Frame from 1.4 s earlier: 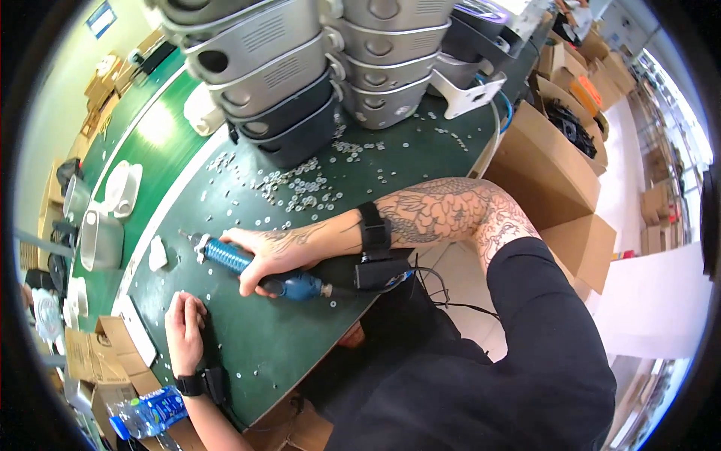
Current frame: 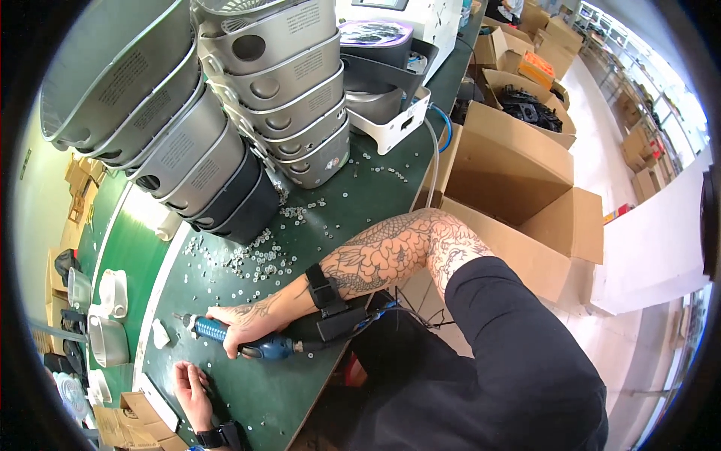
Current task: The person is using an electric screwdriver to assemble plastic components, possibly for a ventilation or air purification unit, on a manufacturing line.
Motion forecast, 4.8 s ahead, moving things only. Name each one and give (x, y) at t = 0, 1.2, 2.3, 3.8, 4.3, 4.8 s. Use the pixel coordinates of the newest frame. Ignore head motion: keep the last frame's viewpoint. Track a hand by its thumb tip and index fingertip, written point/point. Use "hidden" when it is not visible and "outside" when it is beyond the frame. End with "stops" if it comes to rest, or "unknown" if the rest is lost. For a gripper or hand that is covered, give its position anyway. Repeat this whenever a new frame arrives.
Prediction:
blue electric screwdriver: (239, 337) (230, 341) (223, 342) (235, 306) stops
crumpled white wad: (160, 334) (160, 334) (160, 334) (159, 317) (163, 317) (156, 320)
left hand: (189, 363)/(195, 367) (182, 361)/(186, 364) (181, 347)/(188, 359) (166, 311)/(153, 304) (162, 305)/(158, 305) (156, 304)/(152, 307)
right hand: (233, 359)/(209, 325) (228, 358)/(214, 327) (218, 355)/(202, 324) (242, 316)/(213, 287) stops

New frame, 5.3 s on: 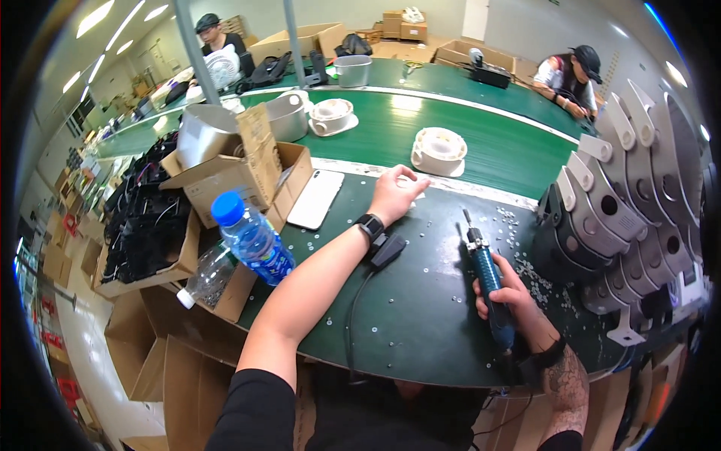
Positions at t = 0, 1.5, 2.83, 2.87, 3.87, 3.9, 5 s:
crumpled white wad: (410, 186) (413, 198) (422, 193) (423, 193) (428, 194) (428, 195) (422, 197)
left hand: (429, 182)/(414, 181) (428, 197)/(417, 189) (437, 198)/(427, 191) (438, 197)/(428, 190) (442, 202)/(431, 194) stops
right hand: (493, 297)/(486, 254) (488, 302)/(482, 258) (492, 294)/(487, 273) (495, 294)/(490, 272) (499, 292)/(492, 273) (499, 292)/(493, 272) (489, 302)/(484, 268)

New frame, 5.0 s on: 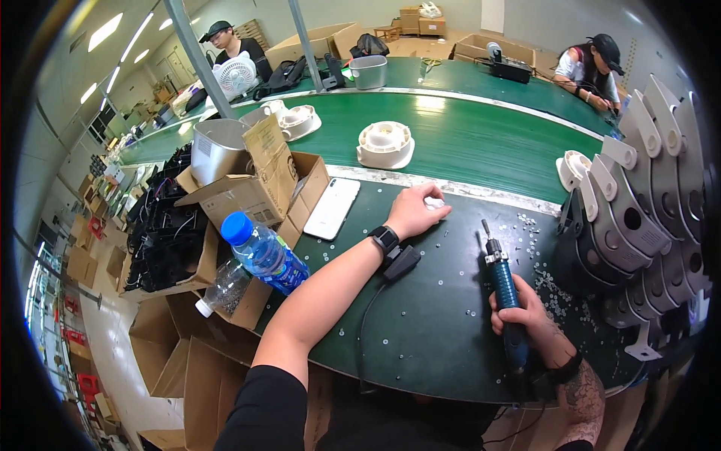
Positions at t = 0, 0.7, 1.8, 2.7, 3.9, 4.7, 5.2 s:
crumpled white wad: (434, 203) (434, 201) hidden (403, 205) stops
left hand: (449, 209)/(439, 201) (448, 206)/(440, 199) (410, 181)/(415, 168) (468, 243)/(470, 238) stops

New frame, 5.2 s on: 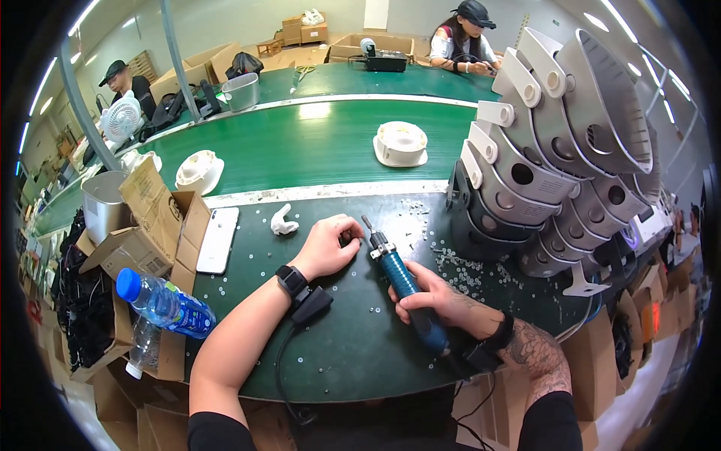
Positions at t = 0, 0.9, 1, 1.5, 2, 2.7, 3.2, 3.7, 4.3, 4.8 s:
left hand: (357, 242)/(358, 237) (357, 242)/(359, 237) (358, 240)/(359, 235) (358, 241)/(360, 236) (358, 241)/(361, 236) (358, 242)/(361, 236) (357, 241)/(360, 237) (358, 242)/(360, 237) (358, 241)/(360, 235) (370, 255)/(346, 250)

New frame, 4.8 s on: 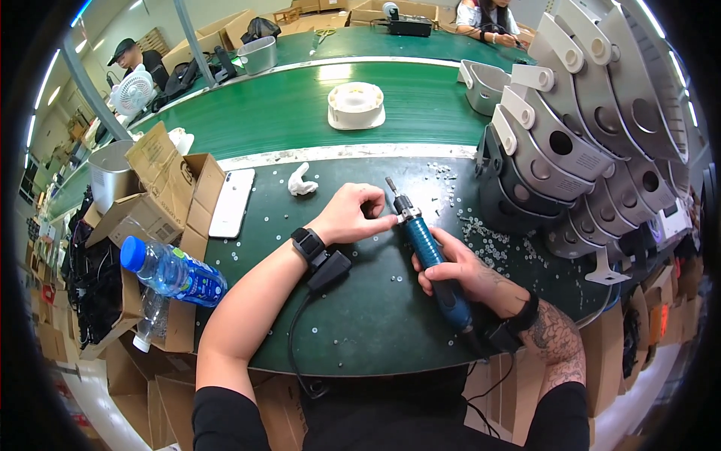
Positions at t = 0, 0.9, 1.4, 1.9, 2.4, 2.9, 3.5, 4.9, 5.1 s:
blue electric screwdriver: (429, 255) (431, 255) (430, 255) (430, 254) (430, 254) (432, 250) (420, 253) (418, 270) (419, 270)
grey plastic housing with swivel bracket: (484, 88) (484, 88) (484, 88) (484, 88) (484, 88) (484, 88) (472, 82) (387, 161) (396, 164)
left hand: (392, 219)/(367, 213) (399, 224)/(367, 219) (400, 224)/(367, 219) (399, 225)/(367, 219) (400, 223)/(368, 218) (399, 163)/(381, 166) (443, 103)/(448, 79) (337, 183)/(318, 177) (340, 186)/(322, 182)

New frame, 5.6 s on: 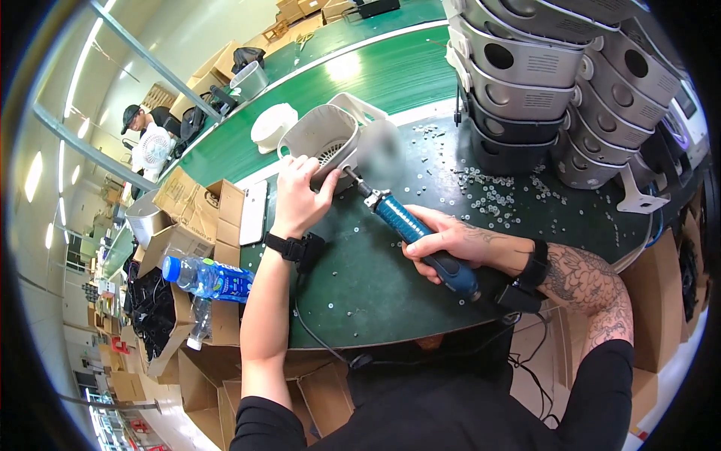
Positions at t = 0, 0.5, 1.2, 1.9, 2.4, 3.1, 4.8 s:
grey plastic housing with swivel bracket: (328, 141) (325, 141) (331, 139) (327, 137) (324, 143) (319, 148) (320, 155)
left hand: (336, 173)/(319, 176) (331, 169)/(310, 176) (335, 175)/(316, 178) (308, 176)/(296, 157) (307, 181)/(305, 161) (337, 178)/(328, 167) (334, 176)/(324, 179)
right hand: (409, 253)/(389, 224) (410, 253)/(392, 226) (408, 253)/(391, 227) (410, 253)/(393, 227) (411, 254)/(392, 227) (412, 256)/(392, 227) (405, 268)/(393, 242)

